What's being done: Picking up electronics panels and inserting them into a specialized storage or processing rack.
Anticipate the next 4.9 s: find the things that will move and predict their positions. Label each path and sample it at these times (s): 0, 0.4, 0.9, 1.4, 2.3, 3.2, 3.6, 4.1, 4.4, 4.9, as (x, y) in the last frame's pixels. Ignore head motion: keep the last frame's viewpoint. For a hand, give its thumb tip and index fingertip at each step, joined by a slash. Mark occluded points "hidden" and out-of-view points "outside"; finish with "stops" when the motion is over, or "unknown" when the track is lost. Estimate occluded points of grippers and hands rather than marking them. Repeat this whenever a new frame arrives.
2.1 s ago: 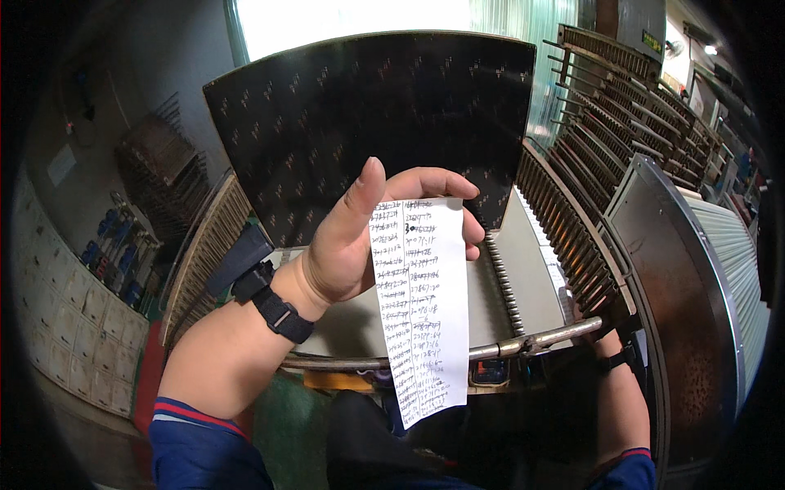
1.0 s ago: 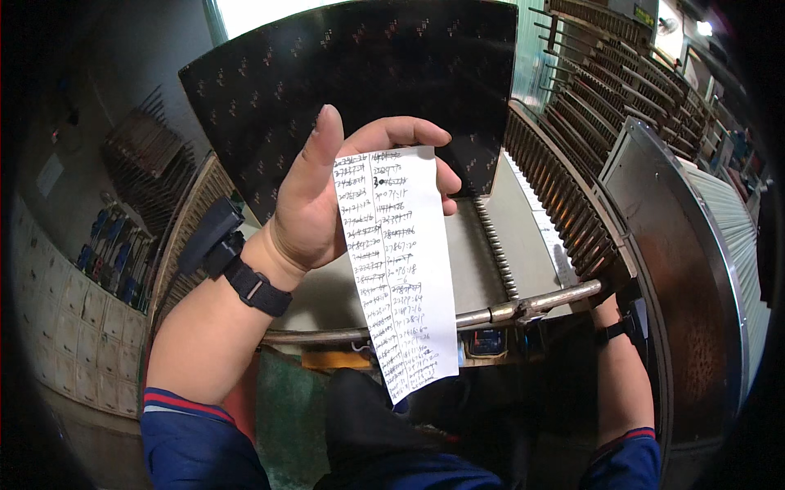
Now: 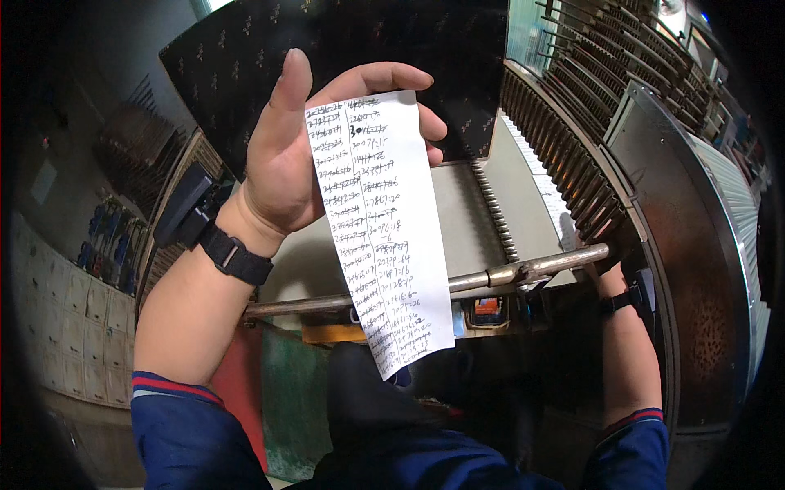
handwritten paper list: (381, 227) (384, 228) (382, 227) (384, 228) (350, 221) (313, 234) (328, 250) (339, 251) (346, 253) (347, 250)
black pen: hidden hidden hidden hidden (622, 297) outside outside (495, 485) (507, 479) (549, 489)
left hand: (272, 53)/(422, 78) (274, 53)/(425, 75) (273, 53)/(425, 75) (274, 53)/(426, 75) (237, 17)/outside (336, 300)/(417, 244) (352, 327)/(441, 269) unknown
right hand: (583, 228)/(581, 220) (584, 231)/(586, 219) (587, 226)/(586, 218) (585, 230)/(584, 221) (521, 359)/(587, 292) outside outside/(467, 488) (461, 473)/(462, 465) (474, 465)/(478, 457) outside

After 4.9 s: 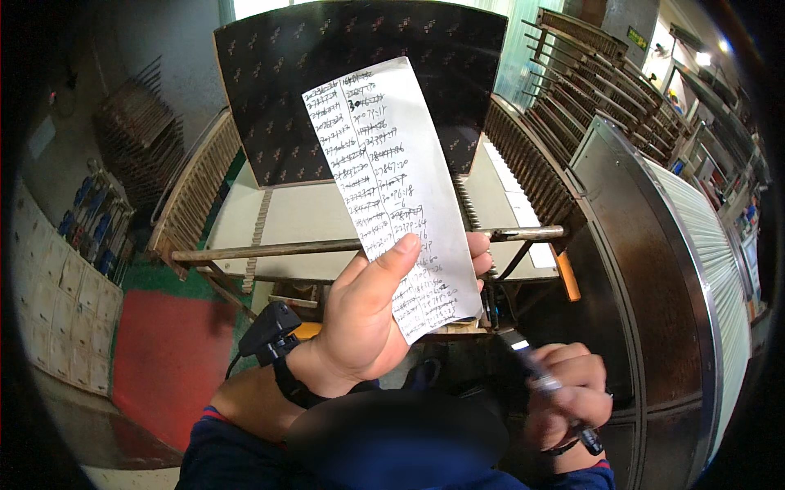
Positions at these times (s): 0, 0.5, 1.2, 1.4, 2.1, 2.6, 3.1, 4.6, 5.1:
handwritten paper list: (391, 192) (353, 252) (399, 333) (425, 327) (518, 337) (524, 312) (516, 317) (523, 310) (523, 310)
black pen: (549, 388) (577, 253) (542, 240) stops
left hand: (404, 233)/(454, 217) (379, 297)/(404, 280) (400, 344)/(416, 346) (423, 336)/(445, 340) (393, 366)/(400, 349) (398, 256)/(398, 222) (370, 213)/(357, 201) (386, 225)/(373, 210) (393, 237)/(385, 213)
right hand: (532, 431)/(554, 393) (570, 263)/(576, 244) (562, 288)/(559, 276) (512, 372)/(501, 367) (528, 378)/(527, 373) (542, 326)/(540, 323) (529, 330)/(526, 331) unknown

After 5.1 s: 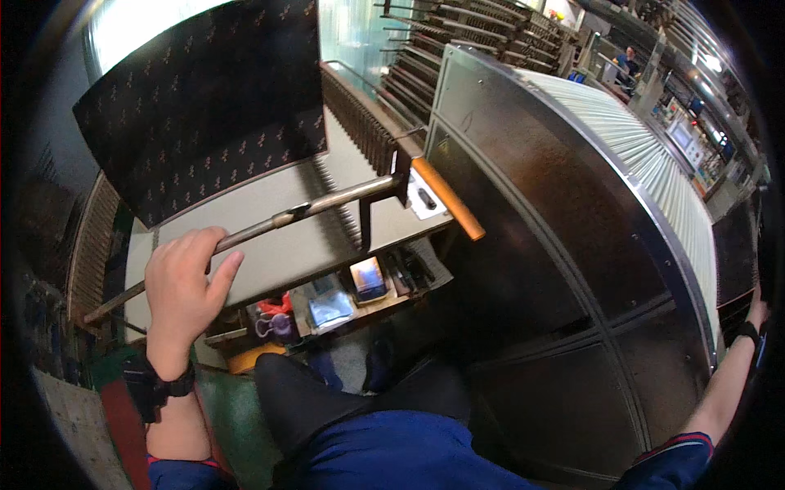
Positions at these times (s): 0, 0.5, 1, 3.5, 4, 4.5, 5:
stack of black circuit panels: hidden (763, 241) hidden hidden hidden outside outside
left hand: (238, 255)/(224, 236) (229, 261)/(214, 239) (233, 259)/(220, 235) (240, 288)/(224, 263) (214, 264)/(199, 218) unknown

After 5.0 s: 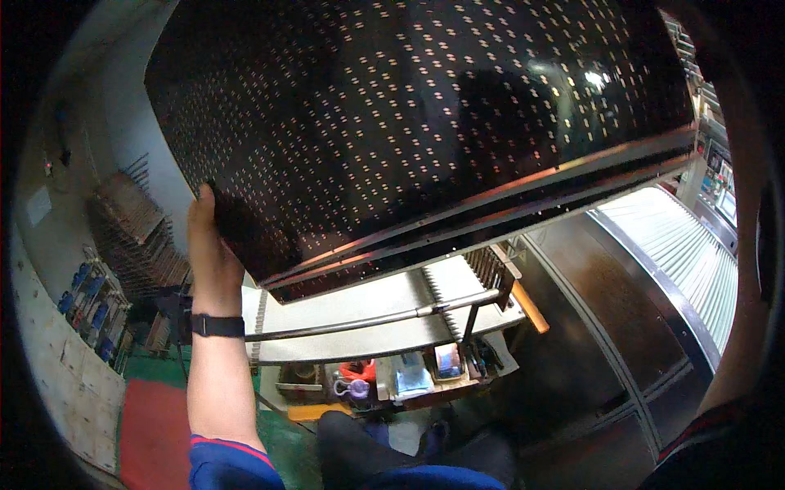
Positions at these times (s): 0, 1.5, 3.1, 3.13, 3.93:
stack of black circuit panels: (411, 116) (321, 104) (330, 133) (330, 133) (318, 136)
left hand: (203, 187)/(224, 172) (179, 175)/(189, 168) (212, 163)/(195, 172) (213, 163)/(196, 171) (222, 164)/(222, 165)

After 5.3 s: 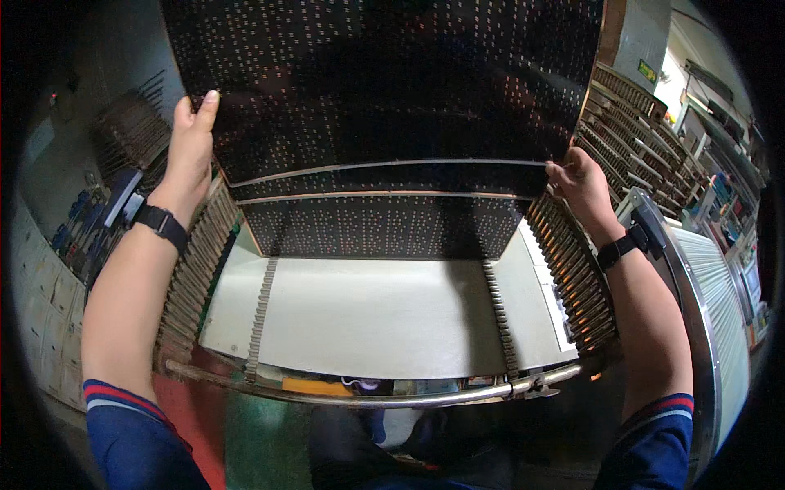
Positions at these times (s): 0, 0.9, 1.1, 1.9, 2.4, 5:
stack of black circuit panels: (386, 73) (386, 77) (389, 87) (391, 85) (390, 80) (421, 168)
right hand: (549, 165)/(559, 170) (570, 176)/(574, 166) (562, 182)/(569, 157) (551, 184)/(563, 178) (561, 181)/(569, 172) unknown

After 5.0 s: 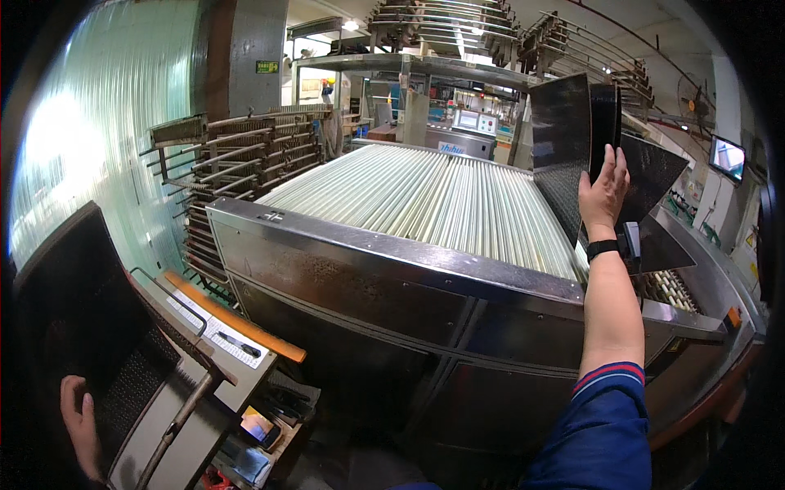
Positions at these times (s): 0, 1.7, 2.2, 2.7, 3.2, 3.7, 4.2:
stack of black circuit panels: (574, 153) hidden (507, 109) (242, 109) hidden hidden hidden
left hand: (85, 402)/(80, 384) (86, 398)/(82, 387) (73, 385)/(69, 370) unknown

